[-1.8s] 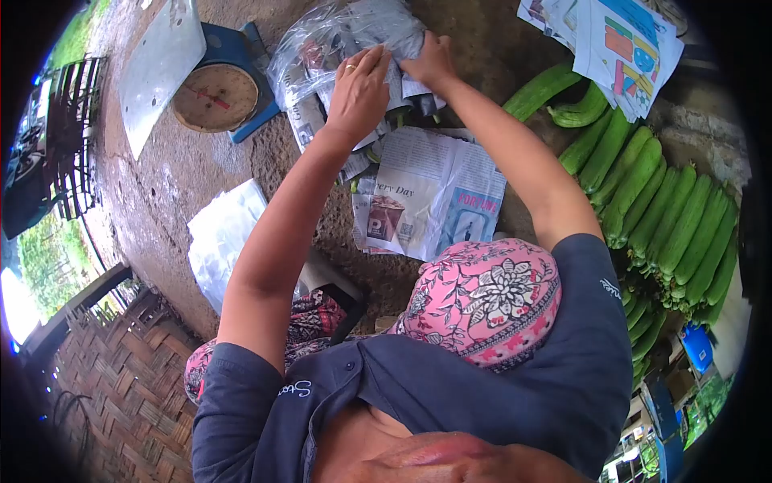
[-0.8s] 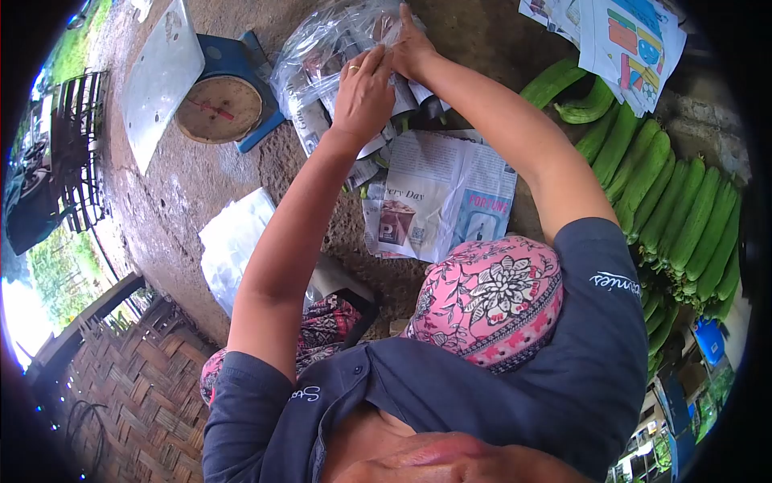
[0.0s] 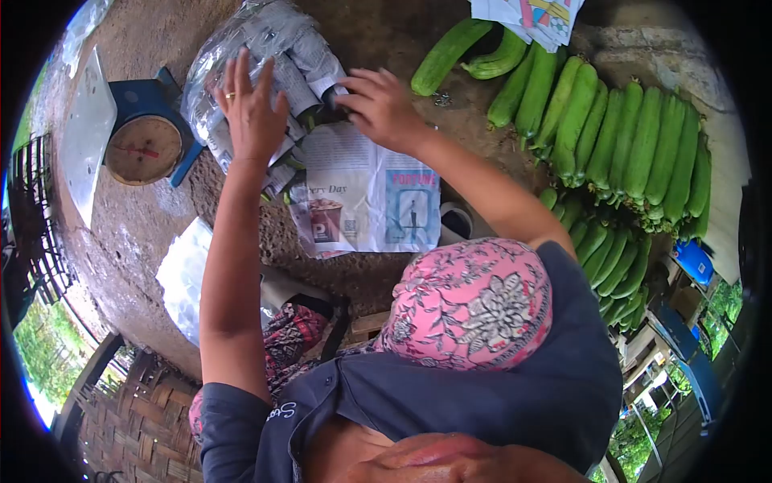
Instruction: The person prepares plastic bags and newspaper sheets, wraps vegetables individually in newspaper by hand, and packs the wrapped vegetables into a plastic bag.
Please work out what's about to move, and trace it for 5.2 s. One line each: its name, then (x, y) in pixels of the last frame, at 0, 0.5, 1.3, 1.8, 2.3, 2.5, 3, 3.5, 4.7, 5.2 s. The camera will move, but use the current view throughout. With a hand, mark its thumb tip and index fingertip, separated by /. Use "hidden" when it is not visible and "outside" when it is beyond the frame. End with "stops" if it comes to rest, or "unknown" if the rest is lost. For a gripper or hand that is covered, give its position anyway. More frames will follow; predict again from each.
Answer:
green sponge gourd: (537, 91) (537, 91) (530, 86) (519, 88) (483, 56) (471, 50) stops
green sponge gourd: (510, 89) (510, 89) (510, 89) (510, 89) (510, 89) (523, 80) (516, 79) (538, 99) (356, 174) (356, 212)
left hand: (273, 88)/(269, 58) outside outside outside (355, 236)/(352, 210) (360, 245)/(358, 218) (360, 245)/(364, 215) (377, 237)/(385, 207) (368, 238)/(351, 199) (349, 250)/(351, 229)
right hand: (355, 115)/(342, 97) (531, 151)/(539, 139) (535, 124)/(517, 121) (516, 120)/(508, 114) (471, 87)/(474, 83) (490, 104)/(499, 98) (486, 104)/(506, 112) (535, 128)/(528, 123) (405, 208)/(396, 170) (407, 211)/(390, 191)

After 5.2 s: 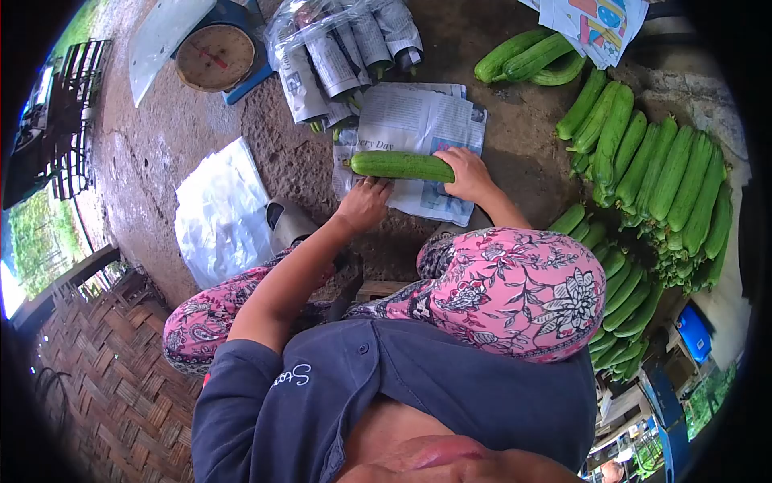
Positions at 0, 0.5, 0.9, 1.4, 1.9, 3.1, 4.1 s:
clear plastic bag of wrapped gourds: (335, 24) (335, 24) (335, 24) (335, 24) (335, 24) (331, 20) (358, 14)
green sponge gourd: (402, 165) (412, 170) (411, 166) (407, 159) (389, 151) (390, 57) (361, 43)
newspaper sheet with blue magazine picture: (417, 151) (416, 146) (416, 143) (417, 145) (389, 151) (391, 59) (361, 43)
left hand: (382, 205)/(390, 184) (386, 185)/(385, 183) (388, 180)/(386, 176) (392, 152)/(386, 147) (400, 166)/(411, 168) (343, 45)/(344, 27) (343, 73)/(342, 41)
right hand: (448, 180)/(438, 157) (454, 196)/(448, 184) (449, 183)/(450, 178) (416, 184)/(409, 171) (410, 174)/(412, 149) (401, 88)/(411, 65) (539, 131)/(550, 117)

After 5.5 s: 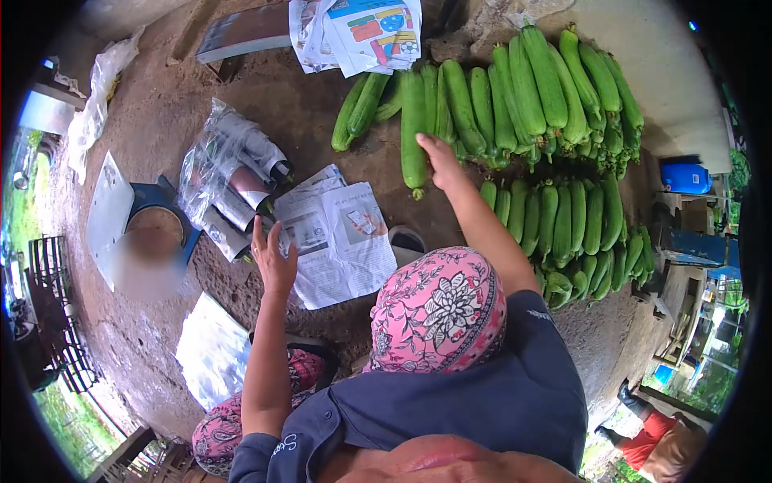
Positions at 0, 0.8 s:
left hand: (290, 246)/(278, 222) (304, 251)/(295, 227)
right hand: (418, 135)/(412, 135) (529, 73)/(547, 59)

